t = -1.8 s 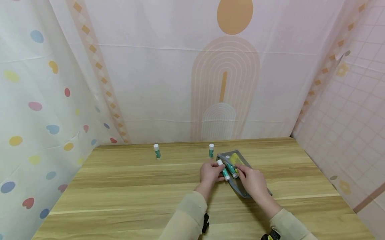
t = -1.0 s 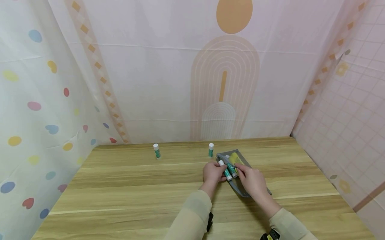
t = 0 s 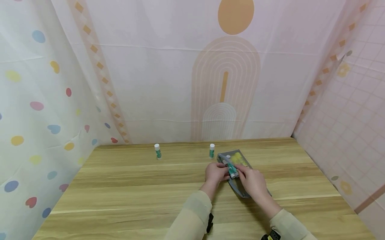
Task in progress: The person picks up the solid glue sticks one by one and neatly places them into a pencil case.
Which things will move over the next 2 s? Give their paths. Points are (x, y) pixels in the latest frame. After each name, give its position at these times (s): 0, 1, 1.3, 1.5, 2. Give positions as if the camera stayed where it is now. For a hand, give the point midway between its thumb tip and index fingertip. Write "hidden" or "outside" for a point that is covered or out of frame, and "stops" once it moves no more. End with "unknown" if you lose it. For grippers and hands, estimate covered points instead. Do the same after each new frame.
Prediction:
left hand: (219, 167) (215, 165) (211, 162) (209, 160) (203, 154)

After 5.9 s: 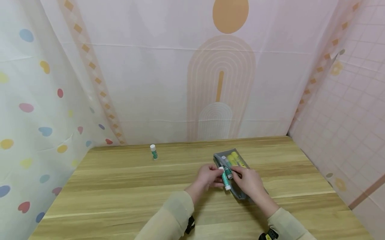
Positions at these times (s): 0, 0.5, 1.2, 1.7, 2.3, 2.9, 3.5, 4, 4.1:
green glue stick with white cap: (225, 179) (231, 184) (234, 187) (236, 188) (238, 190) hidden hidden hidden hidden
left hand: (213, 170) (218, 175) (220, 177) (223, 178) (225, 181) (218, 179) (210, 175) (197, 169) (194, 167)

